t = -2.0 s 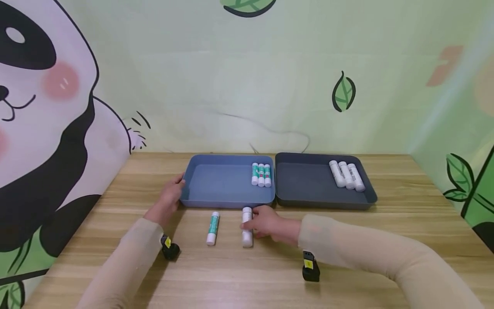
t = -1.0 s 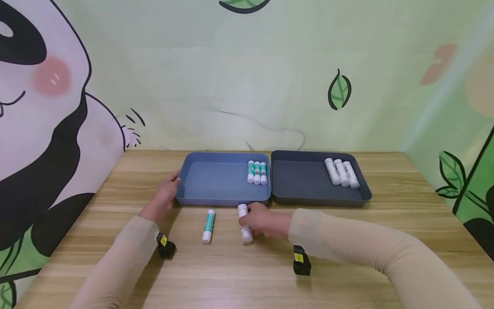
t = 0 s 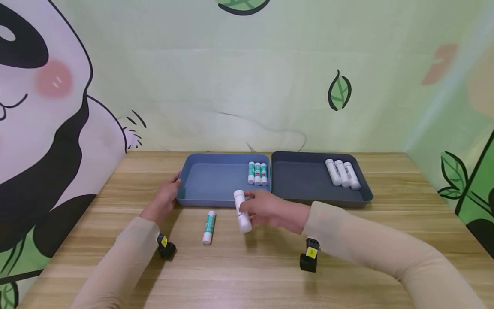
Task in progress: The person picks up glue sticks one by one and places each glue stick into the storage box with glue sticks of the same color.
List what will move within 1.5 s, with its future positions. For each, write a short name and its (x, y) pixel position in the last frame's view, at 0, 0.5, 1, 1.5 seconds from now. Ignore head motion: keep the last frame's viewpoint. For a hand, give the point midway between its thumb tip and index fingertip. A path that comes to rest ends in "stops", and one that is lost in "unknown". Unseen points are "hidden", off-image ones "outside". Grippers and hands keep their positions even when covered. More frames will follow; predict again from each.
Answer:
white glue stick: (242, 211) (254, 178) (289, 144) (320, 130)
right hand: (239, 198) (249, 168) (280, 137) (308, 126)

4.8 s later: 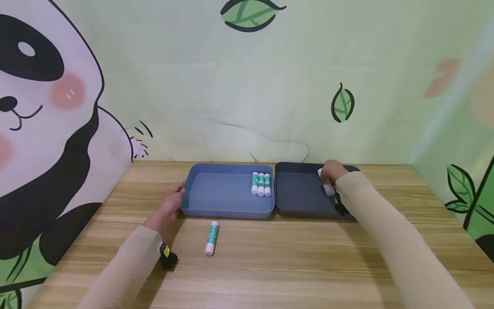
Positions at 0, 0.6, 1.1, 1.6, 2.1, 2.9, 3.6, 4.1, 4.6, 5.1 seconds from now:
right hand: (315, 179) (318, 180) (317, 167) (317, 148) (281, 165) (225, 217) (216, 221) (213, 223) stops

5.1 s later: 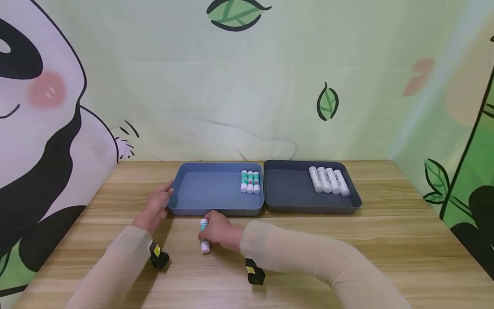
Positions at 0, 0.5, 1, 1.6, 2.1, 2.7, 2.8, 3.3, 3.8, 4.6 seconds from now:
green and white glue stick: (205, 236) (211, 222) (227, 174) (237, 129) (240, 129) (236, 153) (237, 156) (239, 172) (238, 175) (238, 179)
right hand: (203, 225) (208, 210) (222, 166) (231, 125) (235, 125) (233, 148) (234, 152) (235, 167) (235, 170) (233, 174)

